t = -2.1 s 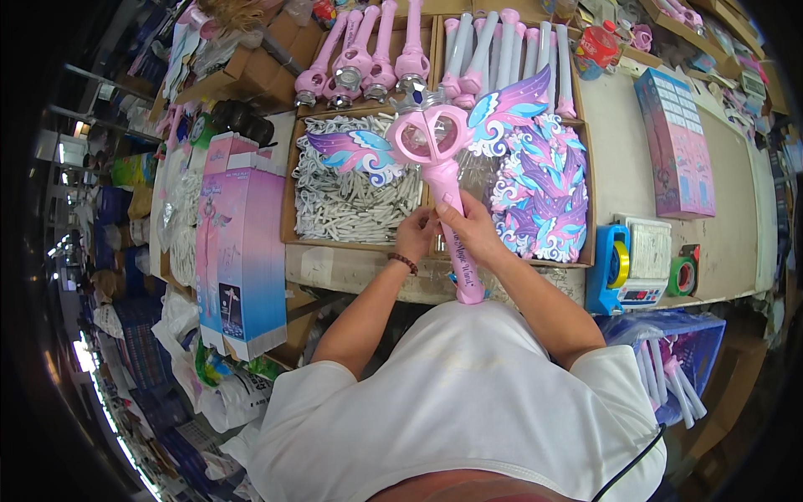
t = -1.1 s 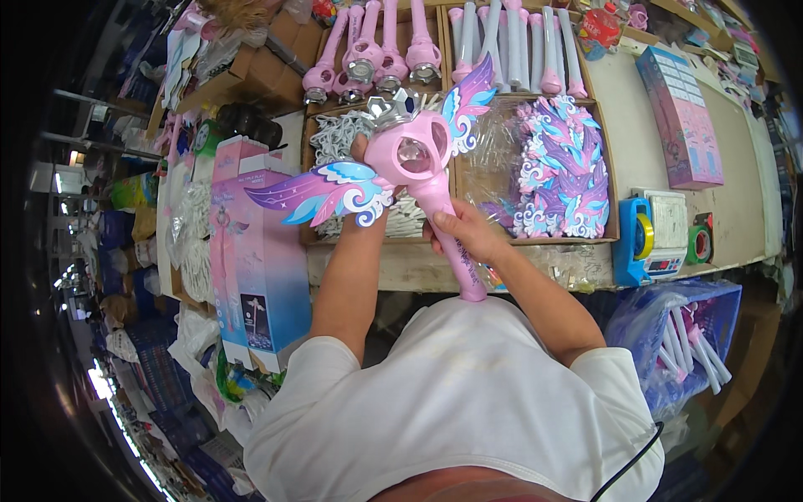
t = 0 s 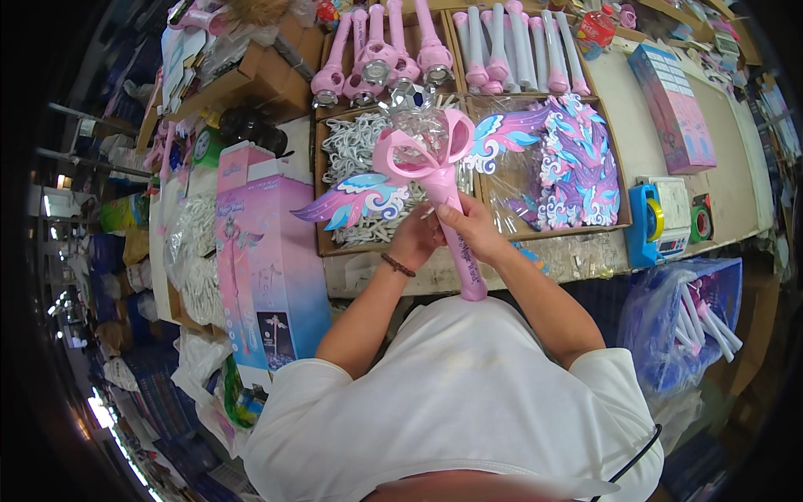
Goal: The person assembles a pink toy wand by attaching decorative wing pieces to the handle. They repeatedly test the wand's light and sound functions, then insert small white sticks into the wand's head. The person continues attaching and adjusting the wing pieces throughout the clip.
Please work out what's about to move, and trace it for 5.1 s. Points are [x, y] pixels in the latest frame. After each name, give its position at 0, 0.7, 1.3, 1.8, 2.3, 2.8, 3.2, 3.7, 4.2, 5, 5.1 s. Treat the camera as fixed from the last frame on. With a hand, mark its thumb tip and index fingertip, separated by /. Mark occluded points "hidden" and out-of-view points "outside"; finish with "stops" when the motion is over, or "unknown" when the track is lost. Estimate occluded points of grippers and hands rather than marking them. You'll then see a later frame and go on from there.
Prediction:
pink winged toy wand: [438, 181] [445, 194] [449, 201] [460, 193] [460, 188] [473, 158] [476, 153] [477, 169] [483, 192] [441, 183] [439, 185]
left hand: [416, 203]/[441, 201] [351, 141]/[400, 126] [355, 146]/[408, 130] [384, 141]/[435, 129] [410, 159]/[438, 148] [385, 124]/[437, 102] [379, 121]/[432, 98] [395, 131]/[427, 116] [392, 198]/[441, 143] [383, 175]/[407, 160] [388, 183]/[411, 170]
right hand: [440, 207]/[432, 207] [448, 223]/[441, 225] [453, 228]/[448, 228] [464, 220]/[458, 220] [479, 199]/[466, 205] [494, 169]/[476, 184] [499, 167]/[477, 183] [507, 185]/[483, 195] [507, 209]/[479, 218] [462, 210]/[438, 209] [462, 209]/[437, 208]

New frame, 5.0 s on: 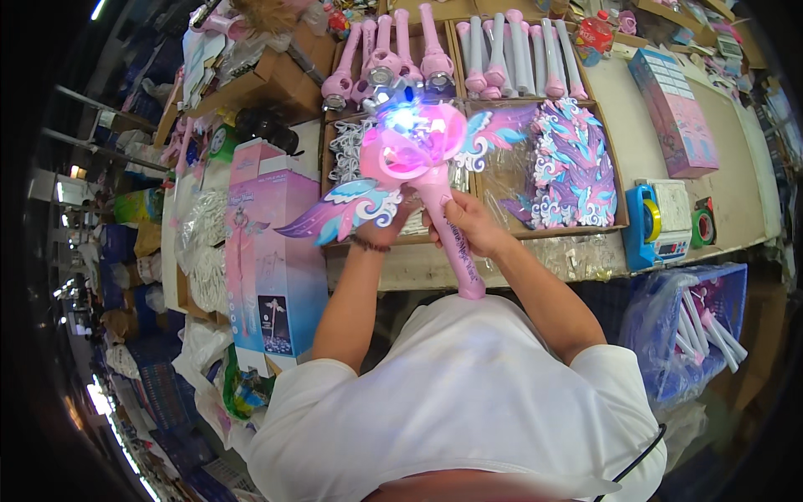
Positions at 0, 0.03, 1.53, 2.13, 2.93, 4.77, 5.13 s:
pink winged toy wand: [429, 179] [427, 181] [422, 179] [422, 193] [417, 186] [418, 196] [435, 180]
left hand: [376, 172]/[400, 159] [381, 180]/[404, 168] [394, 186]/[422, 167] [354, 143]/[394, 118] [366, 166]/[406, 143] [363, 153]/[396, 132] [398, 201]/[432, 190]
right hand: [445, 202]/[425, 203] [444, 201]/[424, 202] [438, 201]/[418, 199] [443, 215]/[417, 210] [431, 211]/[415, 210] [440, 227]/[416, 216] [447, 207]/[433, 197]

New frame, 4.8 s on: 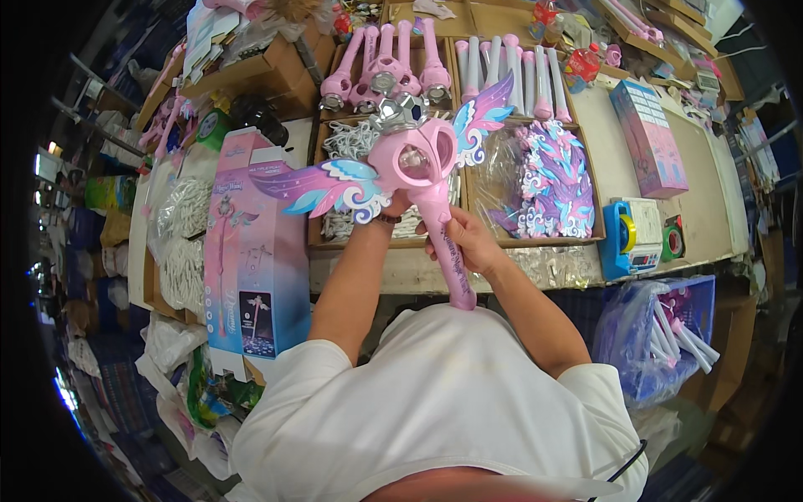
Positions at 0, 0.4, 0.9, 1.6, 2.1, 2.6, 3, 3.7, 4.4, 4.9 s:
pink winged toy wand: [428, 193] [444, 180] [447, 158] [426, 163] [424, 166] [411, 174] [412, 176] [415, 186] [422, 198] [421, 189]
left hand: [376, 147]/[409, 132] [403, 199]/[434, 192] [408, 219]/[427, 216] [411, 216]/[424, 215] [405, 188]/[421, 181] [361, 148]/[396, 127] [382, 182]/[419, 155] [366, 179]/[399, 166] [355, 183]/[396, 148] [366, 160]/[393, 143]
right hand: [453, 222]/[423, 213] [456, 205]/[438, 197] [438, 198]/[452, 170] [419, 200]/[429, 183] [425, 194]/[423, 195] [422, 196]/[409, 204] [431, 188]/[410, 213] [442, 186]/[415, 219] [455, 207]/[431, 223] [463, 199]/[427, 212]

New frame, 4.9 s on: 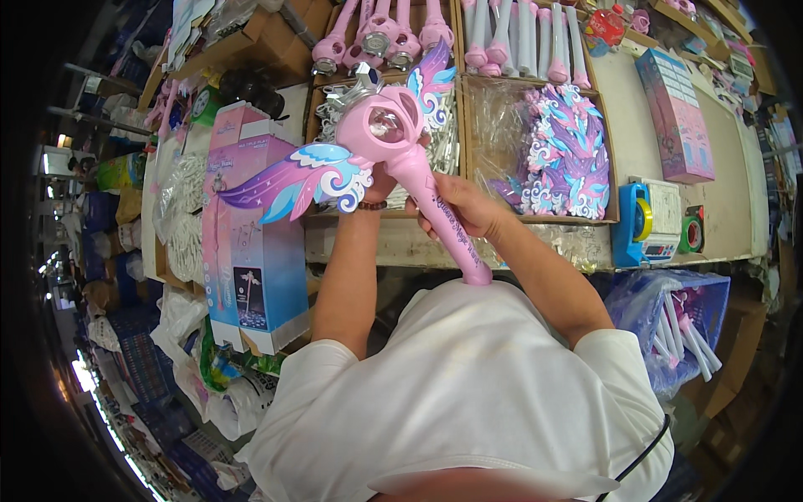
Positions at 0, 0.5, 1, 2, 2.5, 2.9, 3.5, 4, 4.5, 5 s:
pink winged toy wand: [405, 162] [353, 187] [314, 224] [341, 204] [340, 197] [338, 204] [337, 214] [339, 214] [317, 201] [343, 172]
small white stick: hidden hidden hidden [457, 143] [432, 203] [378, 200] [361, 205] [360, 207] hidden hidden
left hand: [347, 132]/[378, 111] [304, 171]/[343, 144] [271, 207]/[298, 184] [286, 187]/[322, 167] [281, 178]/[328, 156] [279, 185]/[328, 164] [278, 195]/[324, 171] [290, 188]/[331, 173] [282, 177]/[305, 158] [286, 171]/[314, 151]
right hand: [446, 177]/[411, 187] [395, 175]/[364, 211] [427, 150]/[435, 146] [485, 142]/[484, 140] [426, 176]/[417, 176] [367, 205]/[364, 193] [360, 209]/[361, 205] [360, 209]/[359, 204] [357, 222]/[354, 216] [354, 225]/[362, 202]

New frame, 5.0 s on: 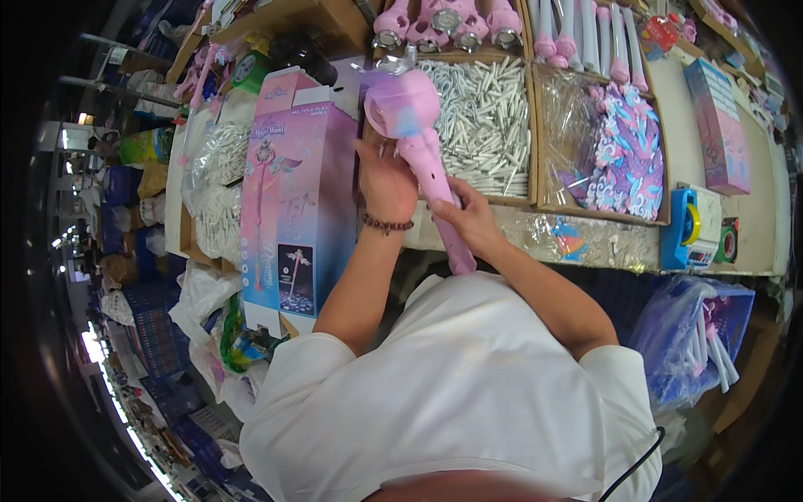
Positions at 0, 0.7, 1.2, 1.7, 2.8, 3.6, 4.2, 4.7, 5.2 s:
pink winged toy wand: [419, 147] [431, 152] [422, 164] [409, 163] [424, 174] [427, 176] [428, 176] [430, 176] [430, 167]
left hand: [357, 139]/[388, 122] [369, 118]/[401, 98] [379, 105]/[432, 98] [380, 128]/[411, 118] [394, 136]/[428, 129] [371, 137]/[430, 130] [375, 137]/[432, 131] [389, 136]/[434, 132] [395, 127]/[432, 124]
right hand: [431, 205]/[436, 181] [455, 193]/[428, 190] [448, 192]/[422, 199] [457, 178]/[452, 162] [459, 178]/[448, 180] [461, 185]/[452, 181] [463, 184]/[454, 179] [461, 184]/[452, 180] [463, 173]/[453, 171]

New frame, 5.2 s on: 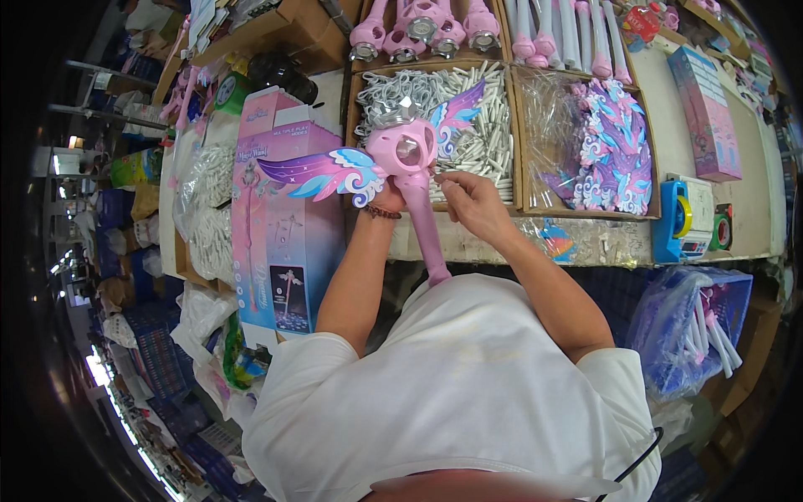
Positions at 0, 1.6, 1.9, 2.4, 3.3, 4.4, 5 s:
small white stick: [439, 177] hidden [446, 171] [443, 175] [430, 163] [437, 168] [445, 167]
left hand: [375, 142]/[412, 136] [372, 147]/[391, 135] [373, 145]/[397, 134] [381, 155]/[400, 141] [365, 142]/[394, 131] [385, 151]/[404, 139] [394, 151]/[408, 139]
right hand: [444, 185]/[435, 183] [439, 168]/[433, 169] [444, 160]/[430, 169] [443, 183]/[445, 194] [440, 173]/[443, 174] stops

